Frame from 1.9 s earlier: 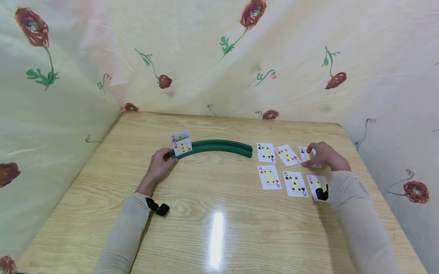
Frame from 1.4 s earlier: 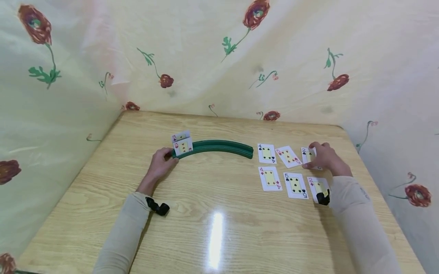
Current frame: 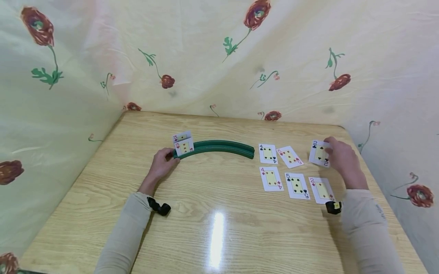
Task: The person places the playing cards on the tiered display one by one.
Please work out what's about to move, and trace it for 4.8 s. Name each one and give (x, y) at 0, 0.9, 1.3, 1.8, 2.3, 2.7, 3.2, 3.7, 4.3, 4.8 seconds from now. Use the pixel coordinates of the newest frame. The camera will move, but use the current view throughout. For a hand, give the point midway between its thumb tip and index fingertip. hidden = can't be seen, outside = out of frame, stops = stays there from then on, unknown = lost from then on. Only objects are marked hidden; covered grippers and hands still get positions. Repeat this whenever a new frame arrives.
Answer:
black two playing card: (320, 154) (298, 141) (280, 138) (264, 136) (248, 135) (234, 134) (221, 134) (210, 134) (205, 135) (204, 135)
right hand: (333, 146) (312, 137) (294, 133) (277, 130) (259, 129) (246, 128) (233, 128) (221, 128) (217, 130) (222, 131)

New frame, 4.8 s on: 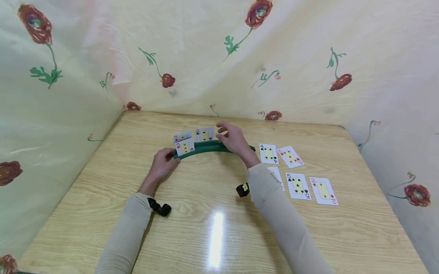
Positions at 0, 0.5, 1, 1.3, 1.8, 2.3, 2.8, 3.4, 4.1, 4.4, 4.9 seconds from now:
right hand: (223, 131) (237, 138) (259, 148) (271, 154) (287, 160) (308, 169) (324, 175) (328, 189) (325, 195) stops

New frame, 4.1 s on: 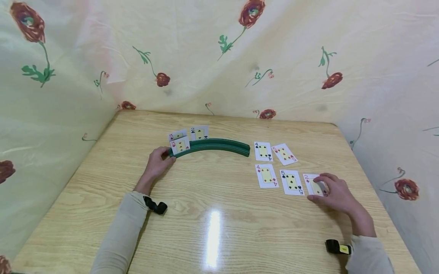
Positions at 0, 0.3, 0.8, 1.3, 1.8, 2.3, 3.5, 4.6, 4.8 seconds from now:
two of diamonds playing card: (316, 186) (316, 186) (315, 186) (316, 185) (316, 185) (319, 186) (319, 180) (286, 157) (279, 153)
right hand: (318, 190) (318, 190) (318, 191) (318, 190) (318, 187) (322, 185) (335, 170) (302, 150) (294, 146)

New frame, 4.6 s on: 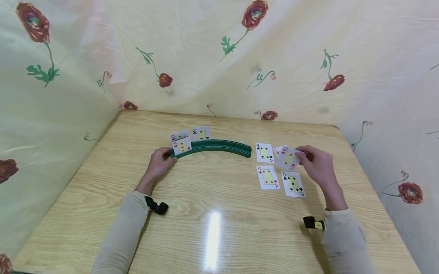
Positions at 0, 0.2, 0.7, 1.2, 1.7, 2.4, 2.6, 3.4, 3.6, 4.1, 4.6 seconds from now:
two of diamonds playing card: (289, 158) (282, 155) (268, 148) (250, 142) (237, 139) (220, 135) (217, 135) (206, 139) stops
right hand: (304, 152) (296, 148) (280, 140) (263, 134) (250, 130) (233, 127) (229, 127) (217, 132) stops

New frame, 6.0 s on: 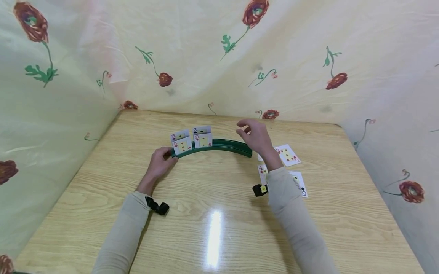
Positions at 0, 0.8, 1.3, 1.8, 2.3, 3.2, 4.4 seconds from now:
right hand: (244, 128) (280, 130) (290, 141) (291, 153) (290, 158) stops

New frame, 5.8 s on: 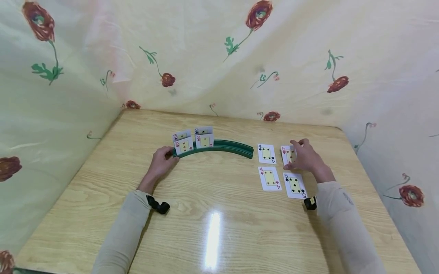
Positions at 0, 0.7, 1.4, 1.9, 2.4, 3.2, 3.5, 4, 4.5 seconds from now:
five of hearts playing card: (289, 156) (293, 155) (298, 152) (285, 142) (264, 132) (236, 130) (229, 130) (226, 132) (224, 134)
right hand: (294, 154) (300, 151) (310, 147) (298, 136) (276, 127) (247, 124) (240, 125) (236, 128) (236, 128)

